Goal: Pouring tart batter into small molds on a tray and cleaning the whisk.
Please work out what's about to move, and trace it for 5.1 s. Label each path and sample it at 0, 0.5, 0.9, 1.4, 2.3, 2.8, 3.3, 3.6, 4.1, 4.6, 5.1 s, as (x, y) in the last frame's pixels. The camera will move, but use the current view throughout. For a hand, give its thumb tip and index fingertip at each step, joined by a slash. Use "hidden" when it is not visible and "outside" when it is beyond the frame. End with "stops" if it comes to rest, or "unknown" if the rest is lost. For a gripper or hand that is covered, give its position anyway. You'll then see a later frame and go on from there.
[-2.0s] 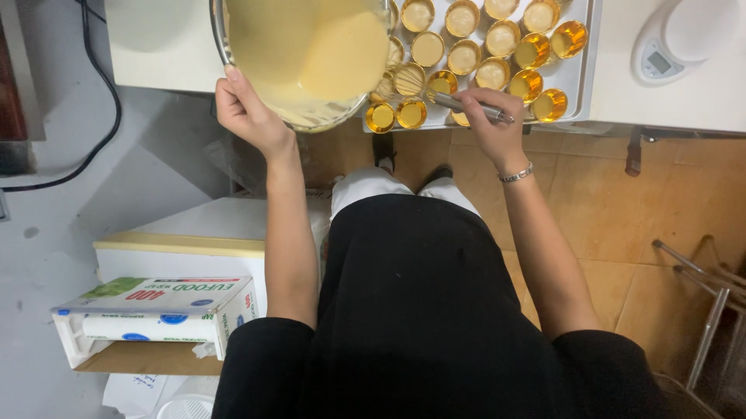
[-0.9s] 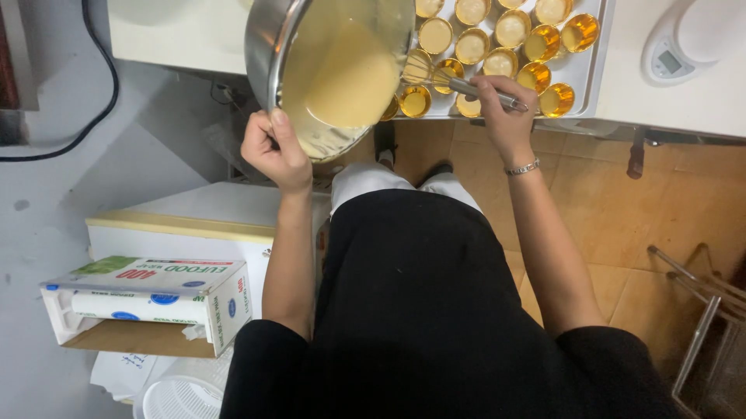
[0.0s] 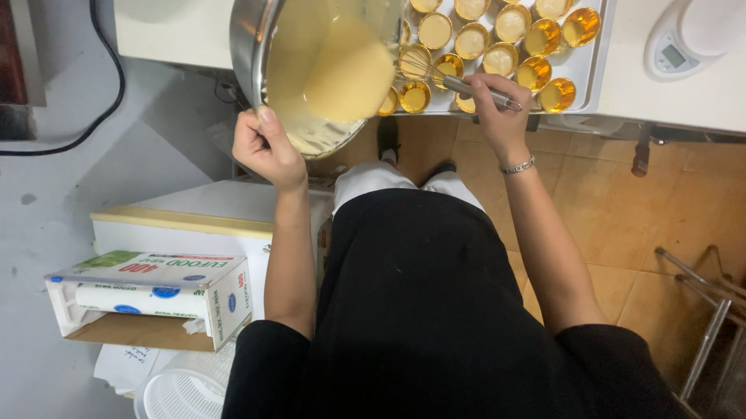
stainless steel mixing bowl: (317, 58) (297, 52) (288, 49) (281, 47) (370, 38) (377, 36) (375, 38) (374, 38) (375, 39) (362, 34) (332, 22)
metal wire whisk: (448, 81) (442, 90) (431, 107) (465, 105) (505, 91) (497, 89) (499, 90) (536, 89) (513, 88) (490, 103) (473, 117)
left hand: (264, 110)/(272, 135) (220, 94)/(247, 103) (212, 93)/(237, 86) (203, 92)/(229, 88) (312, 79)/(311, 111) (325, 78)/(319, 111) (318, 77)/(314, 110) (318, 76)/(313, 109) (313, 74)/(310, 107) (279, 63)/(293, 92) (245, 50)/(274, 60)
right hand: (475, 81)/(468, 80) (469, 94)/(464, 91) (455, 115)/(451, 112) (502, 103)/(489, 104) (542, 100)/(530, 97) (532, 100)/(523, 96) (536, 102)/(527, 98) (582, 99)/(563, 97) (548, 94)/(535, 92) (518, 107)/(511, 105) (497, 123)/(494, 120)

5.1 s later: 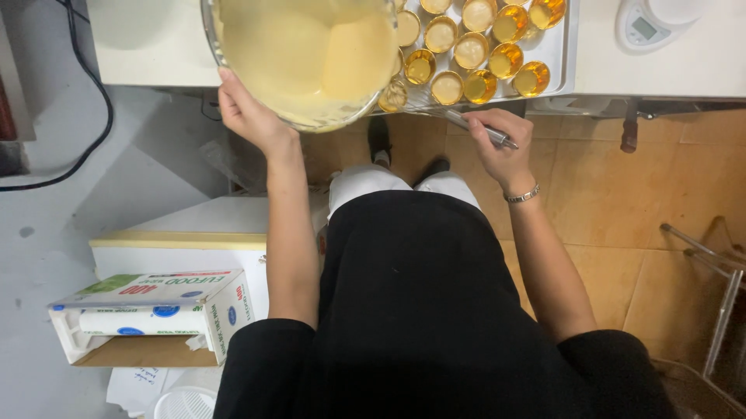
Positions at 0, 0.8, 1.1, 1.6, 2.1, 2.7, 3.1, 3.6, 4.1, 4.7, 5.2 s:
stainless steel mixing bowl: (301, 41) (308, 38) (350, 25) (376, 18) (382, 18) (381, 20) (379, 18) (380, 17) (379, 17) (372, 13) (337, 4)
metal wire whisk: (449, 115) (482, 92) (476, 69) (482, 66) (493, 66) (536, 64) (508, 73) (496, 78) (489, 80) (478, 92) (475, 100)
left hand: (220, 77)/(249, 83) (228, 67)/(256, 87) (297, 43)/(302, 81) (337, 36)/(330, 75) (346, 35)/(333, 75) (341, 33)/(332, 73) (333, 30)/(327, 71) (328, 27)/(323, 68) (327, 28)/(322, 68) (314, 18)/(311, 61) (253, 9)/(274, 48)
right hand: (472, 118)/(469, 115) (522, 93)/(505, 95) (509, 79)/(501, 75) (514, 76)/(507, 71) (528, 75)/(519, 70) (580, 76)/(562, 73) (543, 79)/(529, 76) (528, 82)/(517, 80) (521, 85)/(511, 82) (505, 95)/(497, 92) (504, 104)/(498, 102)

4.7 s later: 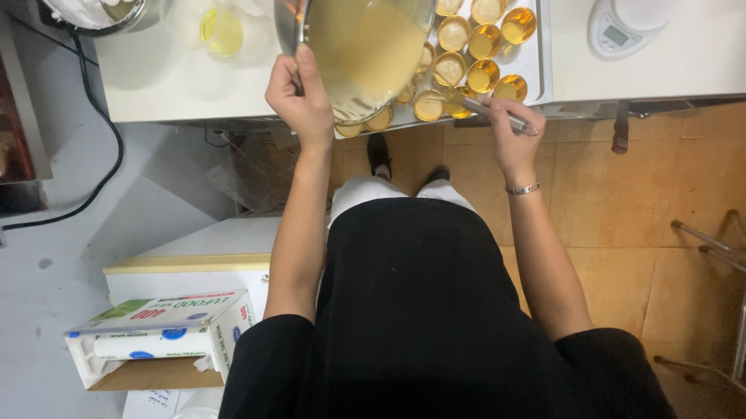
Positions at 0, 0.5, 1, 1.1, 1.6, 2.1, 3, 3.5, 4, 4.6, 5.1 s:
stainless steel mixing bowl: (354, 41) (323, 35) (319, 34) (319, 33) (329, 36) (422, 41) (460, 33) (467, 31) (467, 29) (446, 28) (435, 22)
metal wire whisk: (466, 102) (465, 110) (461, 113) (462, 112) (506, 109) (548, 90) (542, 90) (544, 90) (572, 100) (593, 101) (539, 105)
left hand: (301, 51)/(302, 89) (246, 49)/(269, 80) (235, 52)/(264, 70) (236, 52)/(264, 69) (243, 49)/(272, 63) (363, 58)/(359, 93) (434, 76)/(410, 103) (441, 84)/(414, 109) (441, 82)/(413, 107) (400, 55)/(381, 90) (360, 21)/(354, 64)
right hand: (493, 103)/(485, 101) (494, 111)/(488, 109) (488, 114)/(483, 113) (490, 113)/(484, 112) (556, 107)/(540, 110) (601, 101)/(583, 100) (583, 103)/(566, 99) (586, 104)/(568, 100) (622, 115)/(603, 112) (641, 123)/(623, 116) (568, 116)/(561, 113)

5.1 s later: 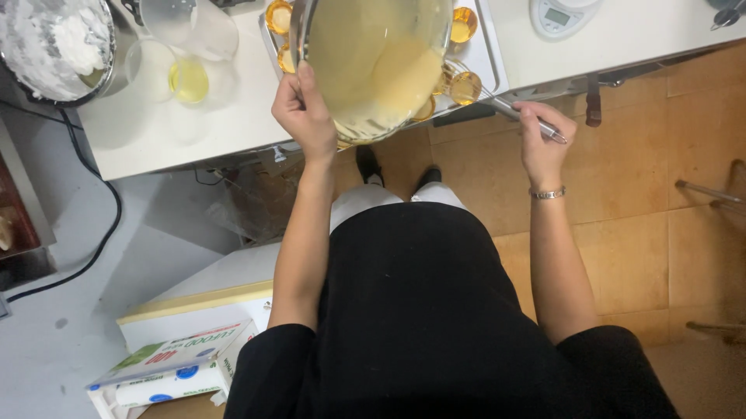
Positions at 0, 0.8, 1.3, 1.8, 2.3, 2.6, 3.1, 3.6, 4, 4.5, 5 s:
stainless steel mixing bowl: (372, 52) (407, 28) (426, 26) (429, 25) (426, 23) (430, 25) (435, 29) (414, 26) (410, 28) (404, 5) (417, 0)
metal wire whisk: (497, 102) (520, 97) (508, 73) (515, 74) (528, 80) (556, 83) (520, 87) (538, 96) (539, 78) (506, 27) (441, 64)
left hand: (303, 66)/(309, 104) (395, 52)/(375, 85) (431, 76)/(403, 98) (435, 79)/(406, 99) (430, 76)/(402, 97) (435, 80)/(402, 102) (436, 86)/(402, 106) (398, 67)/(374, 97) (384, 55)/(361, 91) (401, 20)/(371, 55) (411, 21)/(381, 50)
right hand: (526, 108)/(519, 106) (558, 104)/(545, 104) (540, 85)/(532, 81) (548, 86)/(539, 83) (570, 92)/(557, 88) (595, 94)/(578, 90) (555, 95)/(542, 92) (582, 106)/(565, 103) (588, 90)/(569, 90) (529, 45)/(528, 34) (463, 88)/(460, 73)

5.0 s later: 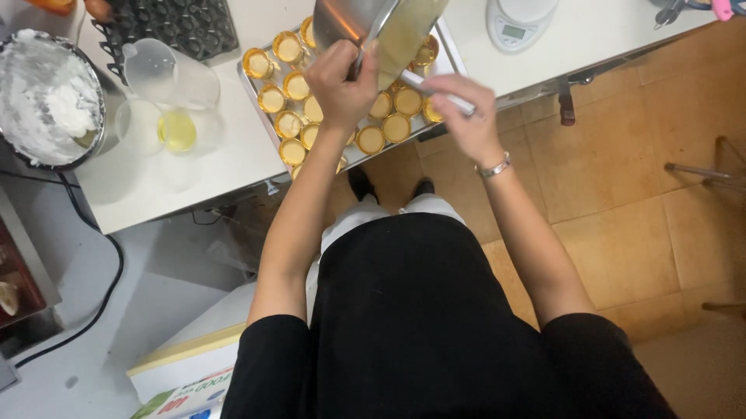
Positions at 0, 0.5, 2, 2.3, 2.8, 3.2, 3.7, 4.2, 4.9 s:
stainless steel mixing bowl: (377, 23) (371, 23) (390, 9) (391, 11) (392, 14) stops
metal wire whisk: (408, 78) (443, 25) (453, 67) (495, 47) (417, 100) (445, 76) (462, 76) (437, 83) (421, 114)
left hand: (374, 42)/(349, 72) (370, 37)/(343, 68) (393, 57)/(362, 81) (394, 57)/(364, 83) (396, 62)/(366, 84) (395, 63)/(364, 86) (398, 70)/(369, 88) stops
right hand: (432, 98)/(427, 84) (456, 57)/(455, 42) (484, 76)/(477, 70) (522, 64)/(513, 51) (439, 120)/(438, 107) (458, 104)/(458, 92) (497, 80)/(482, 77) (470, 102)/(461, 97) (430, 141)/(428, 130)

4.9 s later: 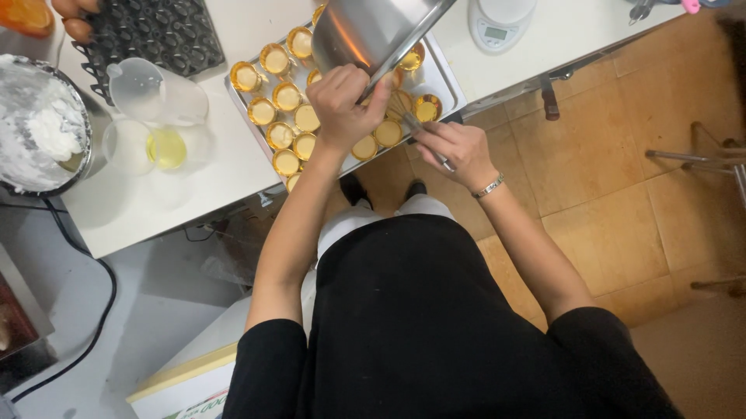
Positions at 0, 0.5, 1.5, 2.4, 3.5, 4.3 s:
metal wire whisk: (409, 119) (407, 115) (445, 67) (448, 96) (407, 83) (412, 69)
left hand: (385, 75)/(357, 96) (388, 78)/(359, 100) (385, 81)/(355, 104) (381, 77)/(351, 99) (351, 56)/(328, 89) (358, 60)/(334, 89)
right hand: (420, 145)/(417, 134) (416, 139)/(412, 129) (473, 78)/(463, 72) (484, 94)/(469, 95) (418, 106)/(413, 99) (429, 98)/(426, 86)

